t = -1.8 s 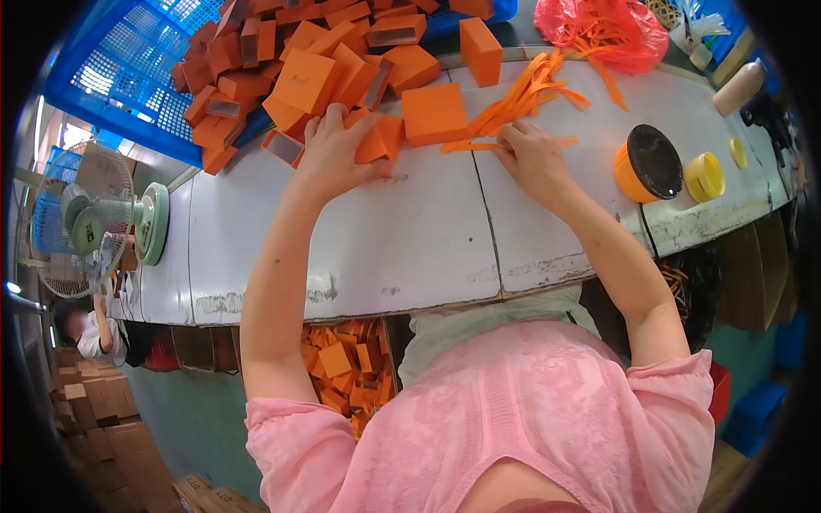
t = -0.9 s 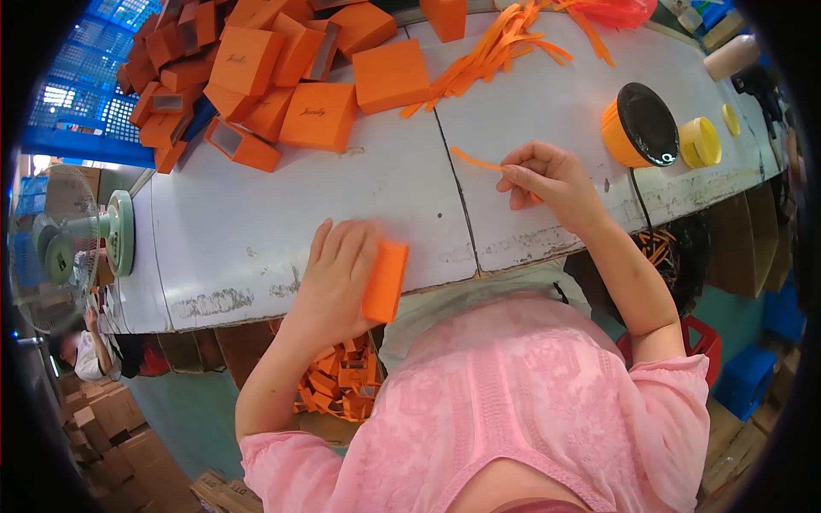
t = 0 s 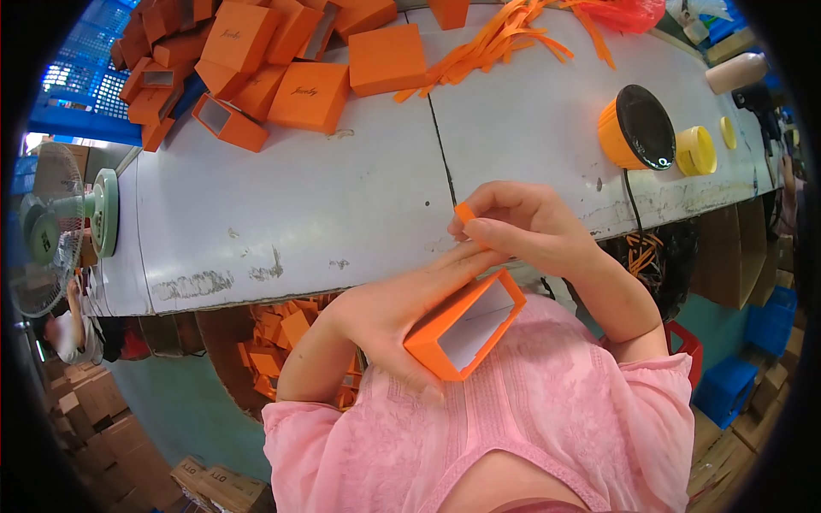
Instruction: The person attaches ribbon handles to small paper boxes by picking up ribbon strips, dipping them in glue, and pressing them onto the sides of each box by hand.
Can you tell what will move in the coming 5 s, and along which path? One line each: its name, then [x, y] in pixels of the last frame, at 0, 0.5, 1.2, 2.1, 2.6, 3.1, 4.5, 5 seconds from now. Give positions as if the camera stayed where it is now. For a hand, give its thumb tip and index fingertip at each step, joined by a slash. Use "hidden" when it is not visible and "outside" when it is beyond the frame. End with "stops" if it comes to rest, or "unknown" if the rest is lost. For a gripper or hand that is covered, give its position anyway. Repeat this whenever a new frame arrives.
orange paper box: [464, 326] [466, 324] [484, 302] [500, 236] [502, 240] [473, 210] [573, 219] [572, 239]
orange ribbon strip: [466, 215] [617, 268] [661, 227] [543, 266] [545, 265] [570, 230] [641, 247] [621, 265]
left hand: [431, 408]/[504, 252] [420, 396]/[510, 274] [442, 373]/[514, 257] [509, 269]/[514, 172] [498, 255]/[518, 188] [478, 248]/[467, 135] [565, 258]/[585, 149] [551, 269]/[603, 181]
right hand: [476, 219]/[464, 226] [634, 208]/[624, 218] [669, 169]/[667, 186] [529, 272]/[543, 276] [525, 263]/[538, 260] [636, 225]/[632, 239] [670, 198]/[668, 216] [604, 225]/[606, 235]

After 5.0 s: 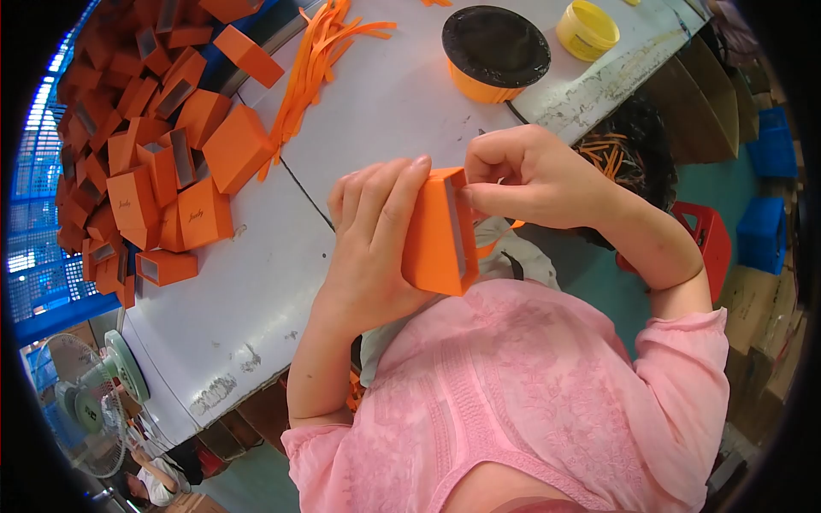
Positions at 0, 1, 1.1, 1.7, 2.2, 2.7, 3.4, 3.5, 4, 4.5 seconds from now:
orange paper box: [439, 231] [370, 218] [358, 205] [296, 317] [272, 344] [301, 357] [331, 334] [339, 326] [336, 323] [356, 256]
orange ribbon strip: [516, 226] [420, 345] [376, 307] [294, 351] [247, 361] [264, 361] [281, 339] [289, 331] [286, 326] [346, 274]
orange ribbon strip: hidden hidden hidden hidden [281, 169] [330, 272] [542, 194] [556, 184] [561, 163] [422, 266]
left hand: [449, 263]/[425, 156] [344, 366]/[273, 218] [360, 389]/[246, 234] [356, 341]/[248, 267] [298, 397]/[245, 262] [323, 434]/[294, 258] [334, 418]/[322, 233] [344, 411]/[333, 227] [344, 401]/[326, 225] [388, 269]/[296, 191]
right hand: [462, 198]/[484, 200] [419, 198]/[420, 196] [402, 194]/[404, 189] [308, 122]/[315, 110] [282, 177]/[294, 180] [352, 271]/[362, 273] [542, 102]/[539, 124] [560, 85]/[560, 108] [535, 81]/[557, 102] [429, 270]/[446, 276]

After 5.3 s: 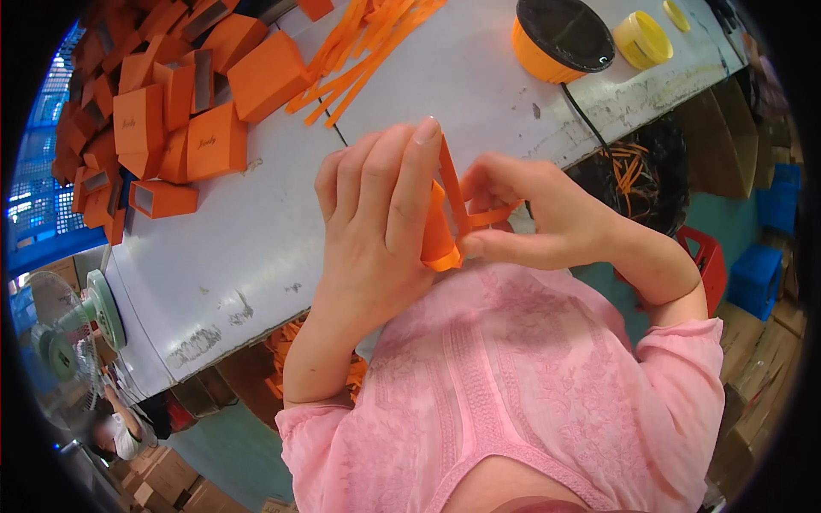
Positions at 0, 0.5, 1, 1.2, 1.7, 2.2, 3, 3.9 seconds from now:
orange paper box: [440, 208] [402, 197] [516, 176] [552, 171] [538, 160] [534, 174] [466, 209] hidden
orange paper box: [216, 142] [216, 142] [216, 142] [216, 142] [216, 142] [216, 142] [216, 142] [225, 159]
orange ribbon strip: [434, 228] [376, 202] [493, 178] [531, 173] [516, 162] [513, 180] [453, 219] hidden
orange ribbon strip: [491, 217] [521, 187] [601, 159] [608, 153] [610, 150] [604, 196] [534, 219] hidden
left hand: [443, 224]/[424, 121] [438, 247]/[356, 105] [516, 226]/[499, 74] [541, 224]/[557, 79] [534, 216]/[531, 69] [529, 220]/[537, 72] [465, 241]/[458, 105] [242, 169]/[192, 140]
right hand: [476, 228]/[486, 224] [604, 156]/[602, 163] [643, 80]/[635, 86] [630, 68]/[628, 81] [620, 72]/[624, 88] [560, 135]/[563, 149] [478, 172]/[462, 165] [434, 127]/[435, 134]

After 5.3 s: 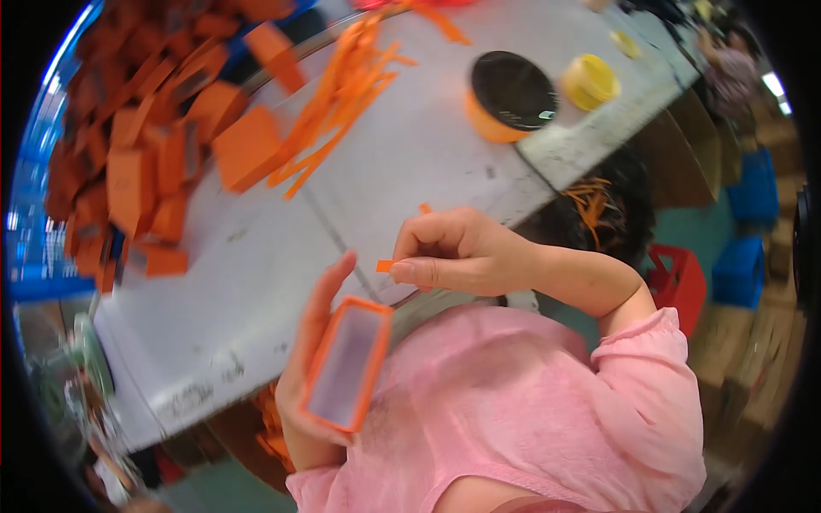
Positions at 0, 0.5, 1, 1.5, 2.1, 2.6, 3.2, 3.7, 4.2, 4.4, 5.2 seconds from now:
orange paper box: [345, 367] [376, 310] [366, 302] [403, 262] [412, 270] [393, 253] [493, 234] [484, 231] [470, 241] [468, 243] [404, 316]
orange ribbon strip: [389, 265] [577, 189] [574, 194] [470, 272] [490, 238] [503, 213] [557, 197] [561, 198] [541, 249] [534, 252] [457, 334]
left hand: [385, 448]/[356, 269] [375, 386]/[360, 230] [382, 366]/[344, 234] [427, 296]/[390, 208] [418, 295]/[412, 233] [406, 296]/[355, 190] [495, 281]/[480, 174] [467, 273]/[473, 168] [472, 287]/[461, 174] [464, 288]/[462, 179] [402, 378]/[406, 217]
right hand: [400, 279]/[407, 281] [566, 120]/[572, 138] [573, 125]/[589, 144] [448, 283]/[464, 281] [432, 285]/[441, 275] [575, 158]/[572, 162] [570, 119]/[574, 136] [563, 121]/[572, 135] [500, 213]/[506, 221] [487, 217]/[499, 222] [444, 261]/[425, 244]

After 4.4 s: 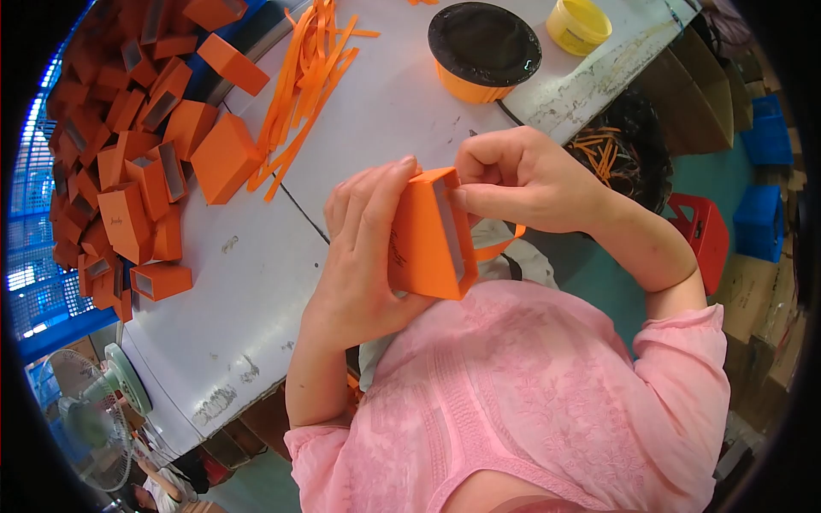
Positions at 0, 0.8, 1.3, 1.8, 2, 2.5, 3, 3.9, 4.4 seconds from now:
orange paper box: [432, 233] [371, 320] [301, 300] [278, 358] [285, 384] [292, 393] [336, 351] [343, 283] [375, 270]
orange ribbon strip: [517, 233] [426, 337] [317, 329] [256, 371] [255, 383] [261, 393] [283, 352] [323, 320] [373, 308]
orange ribbon strip: hidden hidden [251, 180] [268, 208] [283, 257] [283, 325] [578, 182] [542, 176] [417, 283]
left hand: [445, 277]/[414, 162] [380, 381]/[358, 215] [376, 288]/[234, 282] [299, 395]/[243, 289] [301, 437]/[265, 290] [309, 452]/[289, 288] [348, 421]/[315, 244] [396, 330]/[275, 213] [405, 276]/[329, 209]
right hand: [457, 198]/[473, 201] [399, 262]/[375, 246] [322, 291]/[328, 280] [281, 196]/[281, 188] [304, 251]/[305, 246] [313, 264]/[325, 269] [546, 90]/[548, 111] [524, 127]/[540, 141] [415, 286]/[438, 281]

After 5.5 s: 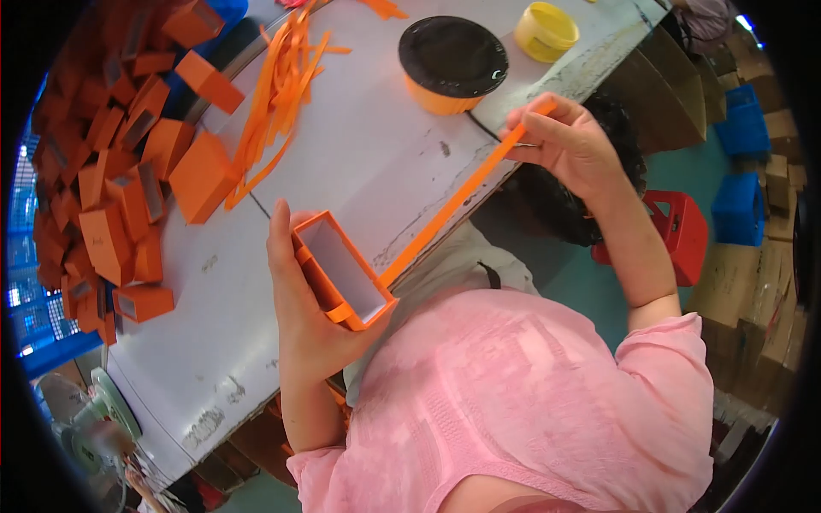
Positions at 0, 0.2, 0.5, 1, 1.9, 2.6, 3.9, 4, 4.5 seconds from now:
orange paper box: [343, 272] [374, 253] [432, 225] [419, 224] [424, 269] hidden hidden hidden hidden
orange paper box: [142, 303] [142, 303] [142, 303] [142, 303] [142, 303] [142, 303] [300, 378] [295, 405] [312, 409]
orange ribbon strip: [327, 301] [360, 283] [414, 261] [404, 256] hidden hidden hidden hidden hidden
orange ribbon strip: [464, 192] [478, 193] [515, 170] [523, 174] [456, 271] hidden hidden hidden hidden
orange ribbon strip: hidden hidden hidden hidden hidden [256, 177] [258, 238] [273, 280] [299, 333]
left hand: [384, 296]/[280, 200] [409, 285]/[322, 176] [444, 266]/[397, 136] [436, 266]/[388, 138] [415, 271]/[429, 192] [301, 461]/[219, 410] [336, 425]/[244, 352] [324, 462]/[250, 354] [338, 480]/[263, 331]
right hand: [531, 114]/[525, 115] [545, 89]/[536, 94] [522, 75]/[519, 90] [508, 84]/[520, 102] [435, 228]/[446, 225] [389, 155]/[422, 193] [270, 256]/[273, 254] [273, 293]/[277, 290] [291, 325]/[301, 326]

